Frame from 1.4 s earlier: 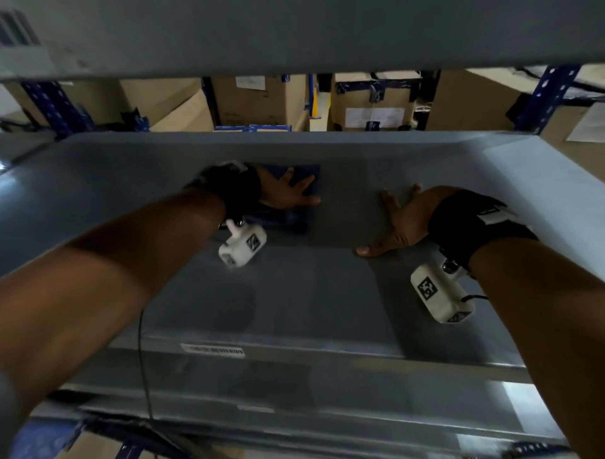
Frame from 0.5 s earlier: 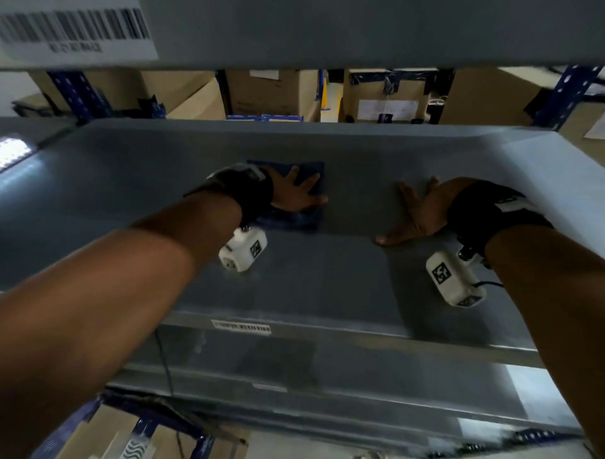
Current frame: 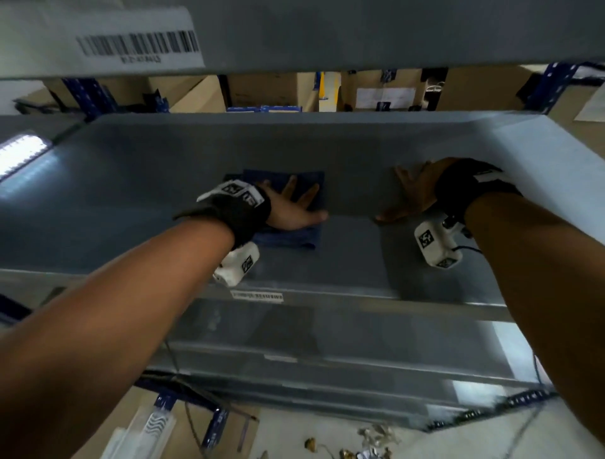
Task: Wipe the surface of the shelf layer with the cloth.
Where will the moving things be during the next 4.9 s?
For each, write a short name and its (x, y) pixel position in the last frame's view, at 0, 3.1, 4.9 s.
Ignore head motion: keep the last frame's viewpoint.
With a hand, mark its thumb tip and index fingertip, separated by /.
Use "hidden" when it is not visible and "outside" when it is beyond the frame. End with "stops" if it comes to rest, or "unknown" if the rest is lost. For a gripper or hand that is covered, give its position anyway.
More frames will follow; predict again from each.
dark blue cloth: (279, 208) (343, 123) hidden
left hand: (323, 215)/(313, 195) (362, 121)/(356, 113) unknown
right hand: (374, 215)/(405, 159) (377, 211)/(385, 159) unknown

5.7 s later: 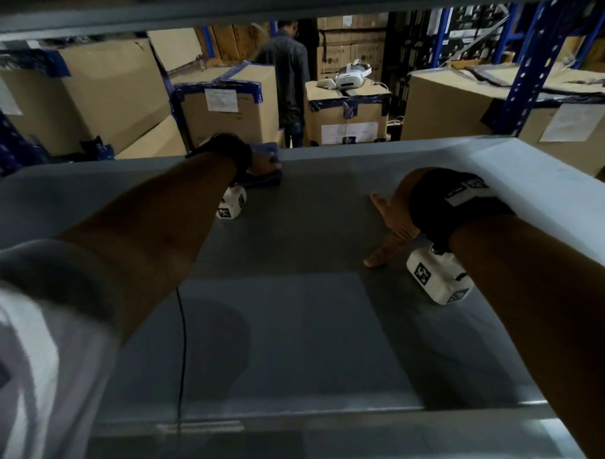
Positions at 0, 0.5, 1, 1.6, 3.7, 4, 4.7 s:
dark blue cloth: (259, 167) (255, 168) (250, 165) (258, 163) (224, 214) (212, 225) (180, 282)
left hand: (275, 163)/(263, 157) (272, 164)/(268, 163) (273, 164)/(265, 159) (276, 164)/(273, 154) (264, 227)/(253, 219) (245, 250)/(237, 220) (240, 298)/(228, 275)

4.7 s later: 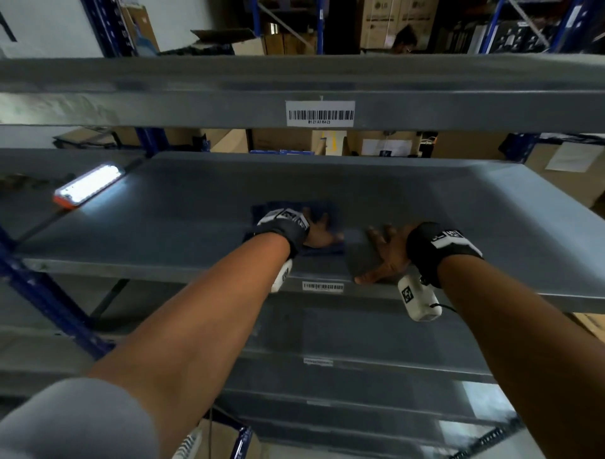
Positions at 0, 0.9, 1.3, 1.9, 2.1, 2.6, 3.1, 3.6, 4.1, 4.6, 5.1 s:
dark blue cloth: (298, 227) (254, 254) (230, 252) (209, 242) (186, 235) (227, 256) (219, 246) (204, 239) (189, 232) (215, 229) (241, 222)
left hand: (335, 237)/(321, 228) (313, 254)/(294, 240) (282, 242)/(264, 235) (256, 252)/(244, 229) (239, 233)/(222, 216) (262, 249)/(267, 229) (255, 241)/(258, 219) (241, 233)/(241, 216) (224, 225)/(224, 210) (246, 224)/(242, 210) (266, 219)/(262, 209)
right hand: (353, 282)/(370, 227) (366, 300)/(377, 248) (350, 271)/(367, 244) (292, 243)/(300, 225) (294, 240)/(300, 222) (297, 239)/(300, 222) (297, 238)/(300, 222) (297, 238)/(299, 220) (296, 237)/(299, 220) (292, 234)/(298, 217) (298, 226)/(301, 216)

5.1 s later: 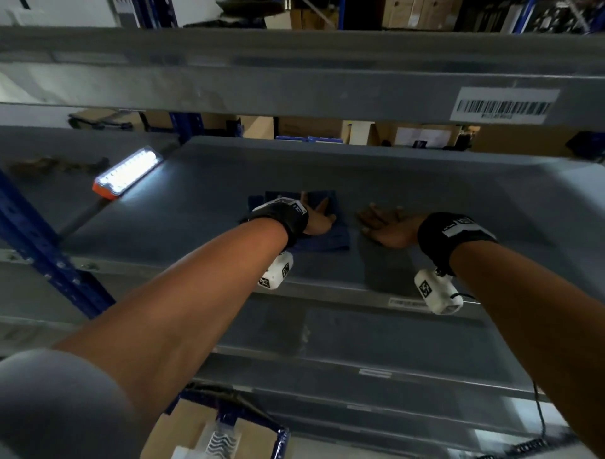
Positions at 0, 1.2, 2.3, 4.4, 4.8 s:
dark blue cloth: (301, 221) (286, 211) (303, 203) (309, 175) (315, 172)
left hand: (332, 219)/(322, 206) (324, 210)/(302, 189) (350, 215)/(336, 195) (339, 179)/(332, 168) (343, 174)/(336, 161)
right hand: (368, 228)/(366, 215) (375, 215)/(386, 201) (372, 214)/(381, 198) (372, 199)/(379, 185) (373, 199)/(380, 186)

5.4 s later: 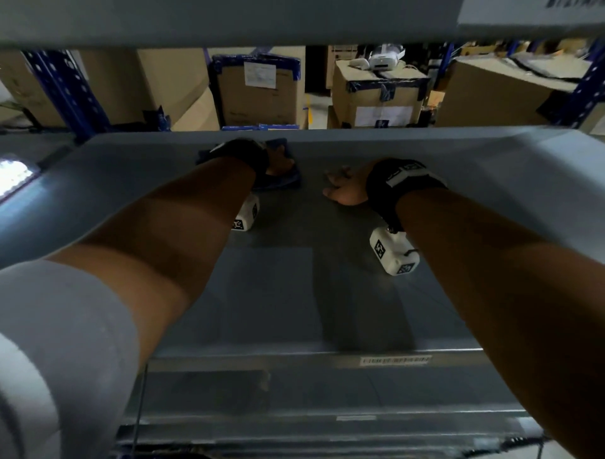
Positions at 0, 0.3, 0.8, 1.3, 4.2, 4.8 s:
dark blue cloth: (260, 164) (260, 158) (268, 151) (279, 147) (207, 149) (222, 149)
left hand: (284, 162)/(276, 155) (285, 162)/(279, 162) (297, 154)/(288, 149) (304, 150)/(300, 148) (230, 149)/(220, 149) (237, 144)/(234, 138)
right hand: (327, 188)/(334, 169) (324, 182)/(331, 165) (322, 182)/(328, 163) (321, 182)/(328, 163) (245, 186)/(261, 161) (240, 187)/(260, 166)

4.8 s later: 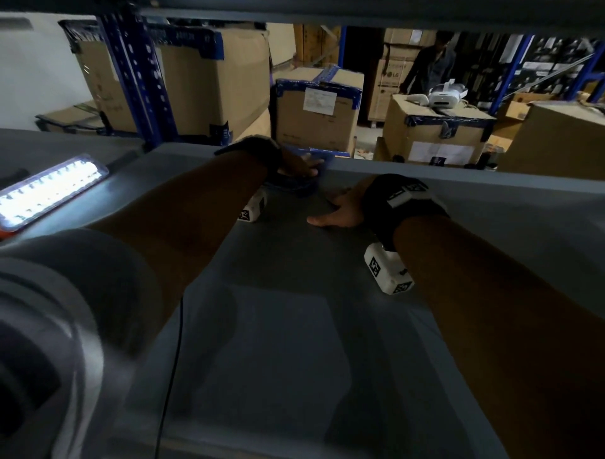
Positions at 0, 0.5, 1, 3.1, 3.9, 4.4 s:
dark blue cloth: (288, 171) (281, 167) (275, 166) (245, 227) (225, 215) (246, 220)
left hand: (307, 169)/(302, 162) (307, 165)/(298, 158) (298, 171)/(290, 164) (278, 245)/(275, 215) (270, 223)/(253, 199) (295, 230)/(282, 205)
right hand: (311, 217)/(331, 195) (305, 216)/(327, 190) (306, 215)/(326, 189) (305, 290)/(323, 225) (310, 291)/(335, 224) (312, 269)/(337, 209)

